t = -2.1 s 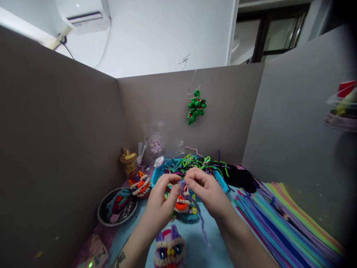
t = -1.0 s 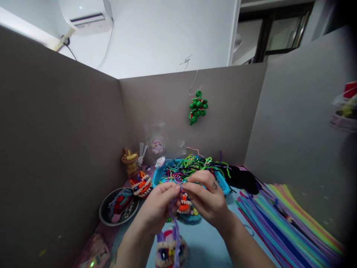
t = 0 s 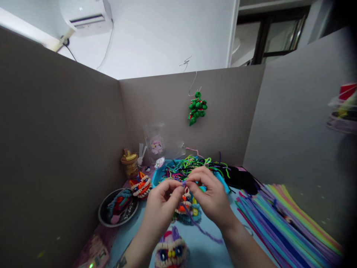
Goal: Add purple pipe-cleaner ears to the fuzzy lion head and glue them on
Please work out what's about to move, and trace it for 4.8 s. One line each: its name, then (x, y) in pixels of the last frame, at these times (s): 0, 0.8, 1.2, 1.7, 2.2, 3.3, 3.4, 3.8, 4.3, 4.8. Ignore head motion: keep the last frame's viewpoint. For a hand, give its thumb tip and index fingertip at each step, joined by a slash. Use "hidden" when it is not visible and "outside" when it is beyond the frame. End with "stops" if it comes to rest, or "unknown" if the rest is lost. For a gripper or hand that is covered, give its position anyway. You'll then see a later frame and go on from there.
purple pipe cleaner: (189, 214) (181, 213) (182, 203) (182, 186) (178, 199) (182, 183) (182, 184) (180, 192) (182, 185) (182, 183)
left hand: (184, 187)/(184, 191) (180, 182)/(176, 192) (180, 185)/(181, 192) (184, 186)/(183, 190) (181, 182)/(177, 194) (185, 185)/(181, 186) (184, 184)/(182, 188) (184, 183)/(179, 192) (180, 184)/(180, 188) (183, 185)/(183, 190)
right hand: (188, 180)/(188, 185) (190, 187)/(184, 175) (188, 183)/(187, 188) (189, 180)/(187, 186) (188, 192)/(180, 185) (189, 180)/(186, 183) (189, 183)/(184, 183) (190, 191)/(180, 185) (185, 184)/(184, 188) (188, 180)/(186, 185)

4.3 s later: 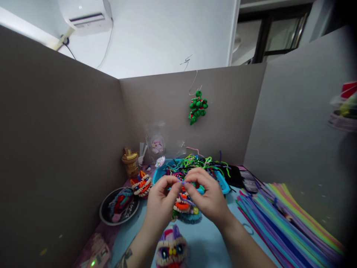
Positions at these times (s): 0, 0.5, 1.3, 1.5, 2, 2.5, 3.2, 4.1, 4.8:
right hand: (186, 183)/(185, 187) (189, 179)/(187, 184) (189, 190)/(182, 182) (185, 187)/(183, 185) (190, 183)/(187, 186) (190, 193)/(183, 185) (183, 185)/(185, 191) (189, 188)/(183, 186) (184, 185)/(182, 187)

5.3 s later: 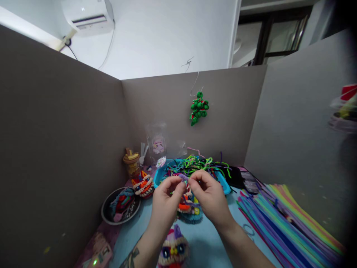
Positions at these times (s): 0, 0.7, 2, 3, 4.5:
purple pipe cleaner: (184, 182) (182, 195) (196, 210) (200, 207) (184, 179)
left hand: (185, 183)/(185, 182) (184, 181)/(180, 195) (186, 185)/(189, 190) (185, 184)/(185, 190) (189, 185)/(186, 194)
right hand: (190, 179)/(191, 186) (188, 189)/(183, 187) (189, 184)/(186, 185) (191, 179)/(188, 184) (193, 186)/(189, 184)

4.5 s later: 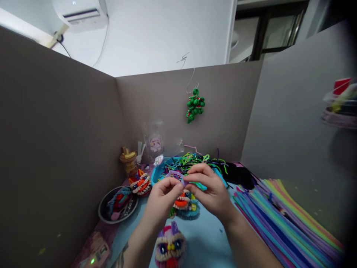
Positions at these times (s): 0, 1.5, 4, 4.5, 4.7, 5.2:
purple pipe cleaner: (178, 177) (189, 192) (193, 177) (193, 177) (192, 176) (185, 165)
left hand: (184, 183)/(181, 192) (177, 186)/(180, 176) (181, 183)/(181, 180) (180, 183)/(180, 179) (180, 183)/(178, 179) (178, 179)/(171, 178)

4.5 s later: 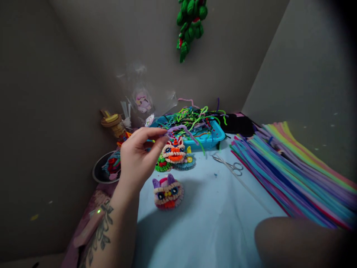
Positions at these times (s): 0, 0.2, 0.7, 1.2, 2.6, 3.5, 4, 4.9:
purple pipe cleaner: (183, 129) (182, 128) (168, 109) (179, 116) (184, 131) (185, 161) (167, 145) (160, 129)
left hand: (166, 138)/(166, 133) (166, 138)/(164, 133) (158, 131)/(151, 132) (166, 137)/(166, 137) (162, 139)/(168, 137) (165, 147)/(174, 149) (156, 142)/(161, 147) (169, 143)/(170, 139)

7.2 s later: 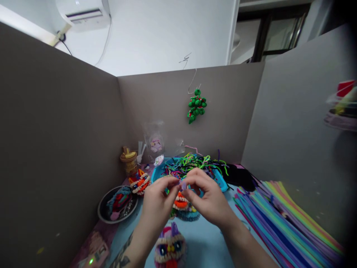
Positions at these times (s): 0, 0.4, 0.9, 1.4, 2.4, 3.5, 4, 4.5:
left hand: (178, 186)/(181, 184) (177, 180)/(176, 183) (180, 182)/(176, 186) (182, 192)/(177, 191) (180, 182)/(179, 190) (181, 181)/(175, 193) (186, 185)/(181, 196) (183, 181)/(177, 193)
right hand: (183, 188)/(180, 189) (184, 192)/(175, 196) (180, 188)/(183, 189) (183, 189)/(176, 188) (183, 183)/(183, 180) (181, 185)/(183, 180) (183, 185)/(182, 184) (182, 184)/(180, 179)

